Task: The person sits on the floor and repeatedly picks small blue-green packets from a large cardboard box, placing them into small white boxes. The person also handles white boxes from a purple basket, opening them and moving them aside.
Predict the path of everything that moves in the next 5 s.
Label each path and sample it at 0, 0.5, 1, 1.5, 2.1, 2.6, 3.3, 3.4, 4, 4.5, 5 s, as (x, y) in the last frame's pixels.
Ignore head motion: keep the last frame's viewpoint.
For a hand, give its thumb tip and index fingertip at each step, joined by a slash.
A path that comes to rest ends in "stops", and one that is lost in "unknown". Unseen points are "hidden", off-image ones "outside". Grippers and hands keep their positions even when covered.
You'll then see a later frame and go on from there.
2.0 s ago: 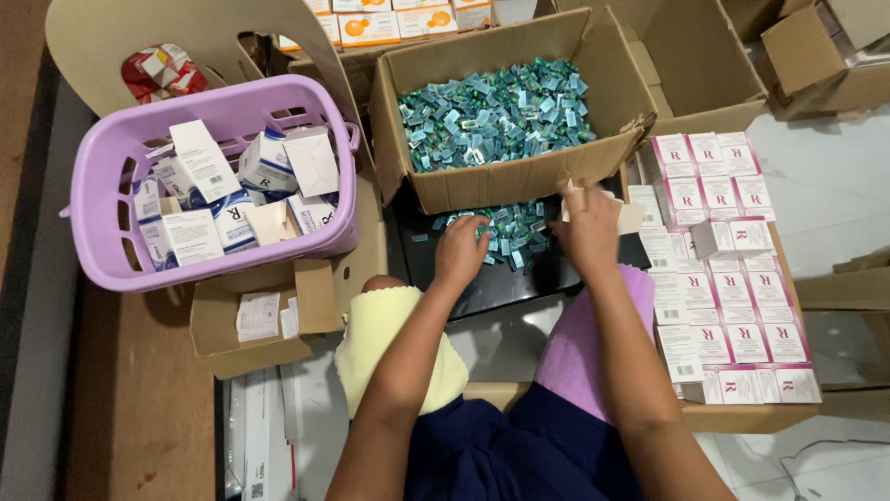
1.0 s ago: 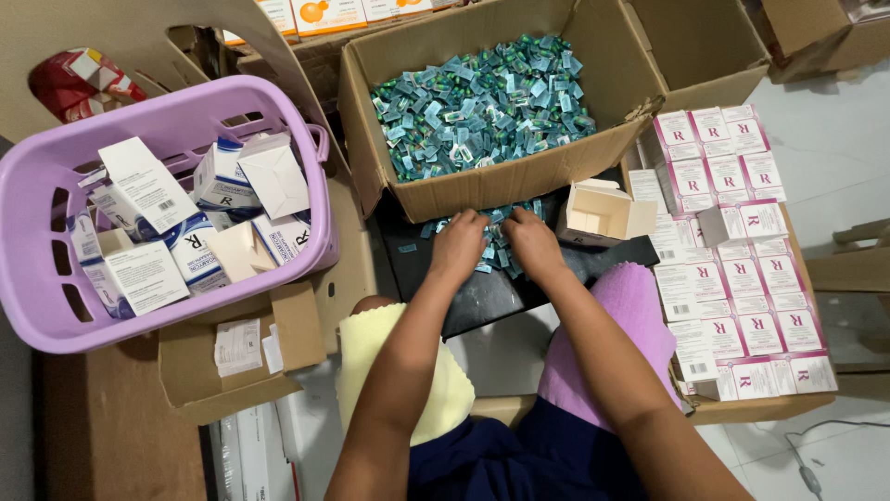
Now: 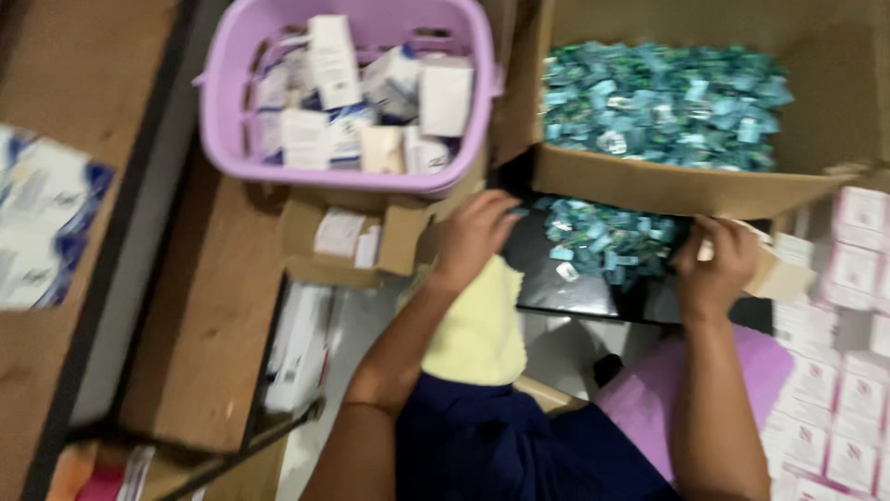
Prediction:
small white open carton: (744, 257) (734, 268) (734, 268) (760, 277) (761, 274) (762, 278) (760, 283) (763, 275) (780, 260) (773, 271) (773, 271)
folded paper leaflet: hidden (365, 237) (442, 220) (788, 276) (756, 280) (745, 272) (783, 272) stops
left hand: (512, 220)/(510, 206) (354, 231)/(348, 221) (422, 229)/(421, 229) (716, 293)/(736, 268) (724, 277)/(735, 263) (720, 277)/(736, 266) (590, 260)/(593, 245) (593, 259)/(594, 244) (599, 253)/(600, 239) (605, 284)/(617, 269) (609, 265)/(615, 262)
right hand: (699, 233)/(698, 225) (621, 229)/(623, 232) (603, 254)/(609, 249) (793, 289)/(816, 274) (786, 278)/(797, 271) (719, 287)/(716, 287) (697, 300)/(700, 290) (729, 293)/(738, 281) (731, 258)/(738, 259) (642, 280)/(642, 261) (653, 268)/(649, 260)

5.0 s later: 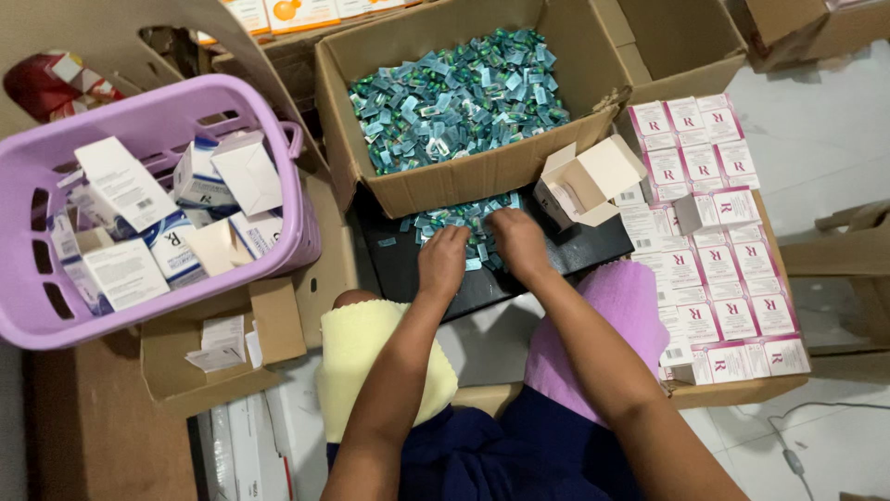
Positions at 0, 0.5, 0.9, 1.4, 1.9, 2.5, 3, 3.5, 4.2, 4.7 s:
small bunch of blue-green packets: (466, 237) (572, 186) (575, 200) (575, 200) (575, 200) hidden hidden hidden hidden hidden
left hand: (462, 240)/(466, 235) (558, 190)/(557, 175) (495, 269)/(500, 255) (494, 255)/(495, 252) (546, 195)/(545, 187) (489, 266)/(494, 253) (512, 268)/(513, 261) (526, 212)/(526, 196) (502, 266)/(502, 264) (547, 202)/(546, 188)
right hand: (495, 226)/(488, 221) (613, 181)/(616, 175) (540, 251)/(529, 238) (539, 232)/(530, 223) (604, 192)/(606, 182) (530, 247)/(518, 242) (589, 188)/(595, 173) (544, 216)/(548, 210) (585, 194)/(591, 184) (589, 191)/(594, 177)

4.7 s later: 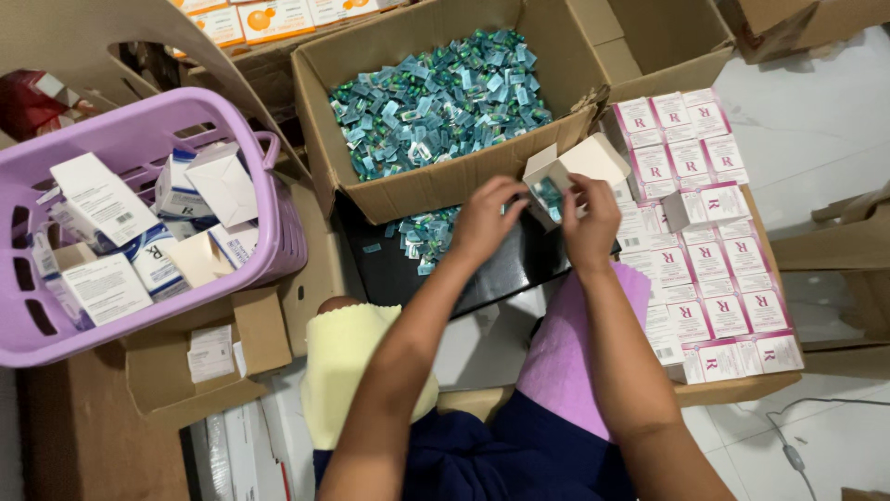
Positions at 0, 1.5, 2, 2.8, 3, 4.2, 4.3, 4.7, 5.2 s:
left hand: (525, 205)/(524, 191) (471, 241)/(463, 234) (496, 219)/(499, 207) (458, 241)/(455, 235) (494, 214)/(491, 208) (467, 244)/(461, 238) (470, 239)/(464, 230) (535, 197)/(533, 173) (499, 236)/(500, 235)
right hand: (567, 193)/(571, 179) (552, 209)/(551, 203) (571, 192)/(571, 185) (517, 229)/(511, 219) (561, 194)/(565, 180) (505, 234)/(506, 228) (538, 215)/(539, 210) (561, 192)/(563, 184) (513, 245)/(514, 237)

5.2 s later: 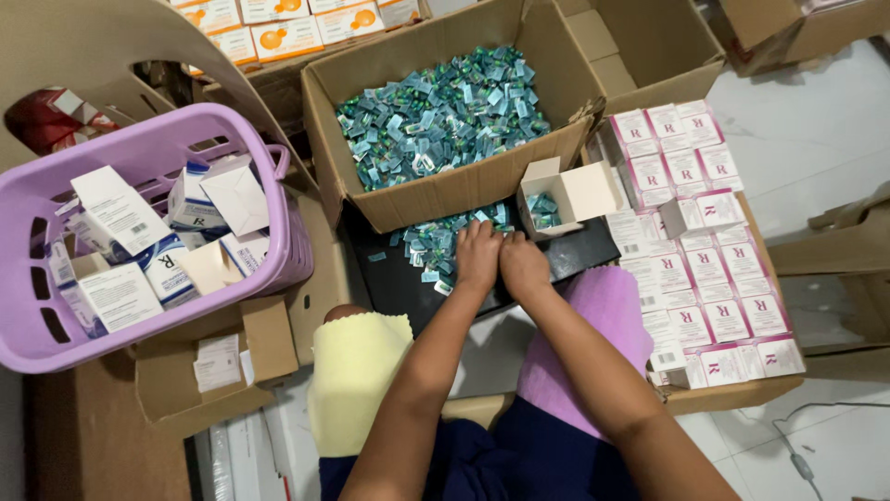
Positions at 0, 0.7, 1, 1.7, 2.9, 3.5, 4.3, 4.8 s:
left hand: (498, 241)/(499, 239) (503, 218)/(497, 211) (512, 212)/(513, 194) (440, 277)/(446, 271) (450, 278)/(450, 271) (456, 261)/(451, 254) (452, 265)/(453, 257) (446, 269)/(446, 264)
right hand: (512, 249)/(512, 241) (563, 197)/(567, 181) (548, 214)/(544, 197) (482, 260)/(476, 255) (489, 257)/(481, 251) (535, 210)/(537, 207) (501, 239)/(495, 233) (492, 253)/(486, 233)

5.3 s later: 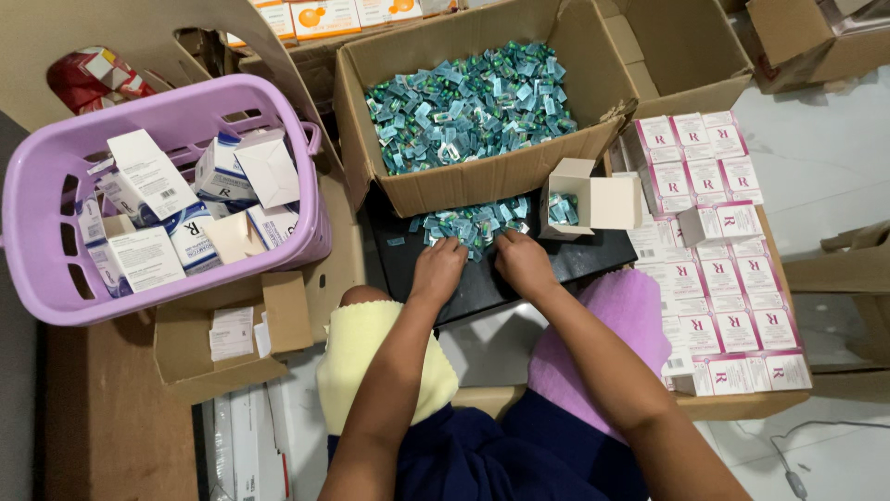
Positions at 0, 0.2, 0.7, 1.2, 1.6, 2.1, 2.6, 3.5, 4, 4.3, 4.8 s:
left hand: (464, 257)/(462, 257) (460, 246)/(458, 246) (538, 205)/(541, 189) (471, 262)/(476, 249) (472, 256)/(473, 254) (495, 220)/(493, 216) (487, 224)/(486, 218) (472, 250)/(467, 242) (536, 215)/(537, 199) (457, 259)/(457, 250) (476, 264)/(476, 264)
right hand: (501, 253)/(501, 248) (547, 220)/(552, 208) (588, 201)/(590, 189) (522, 242)/(516, 228) (510, 243)/(509, 237) (590, 195)/(596, 181) (526, 228)/(528, 225) (535, 216)/(536, 212) (569, 207)/(570, 199) (504, 245)/(498, 239) (549, 212)/(550, 202)

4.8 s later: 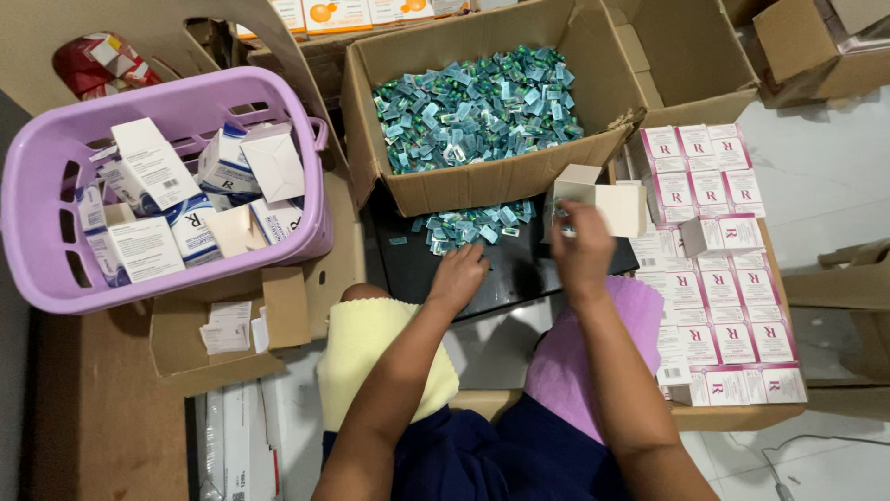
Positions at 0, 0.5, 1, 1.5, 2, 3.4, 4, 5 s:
left hand: (479, 271)/(479, 271) (558, 215)/(558, 193) (445, 271)/(446, 271) (457, 275)/(454, 269) (500, 241)/(496, 230) (471, 262)/(472, 262) (503, 236)/(506, 228) (508, 222)/(508, 202)
right hand: (555, 222)/(557, 212) (599, 206)/(602, 195) (515, 245)/(510, 239) (513, 248)/(511, 244) (583, 213)/(590, 205) (593, 205)/(596, 191) (526, 234)/(524, 225) (611, 200)/(618, 184)

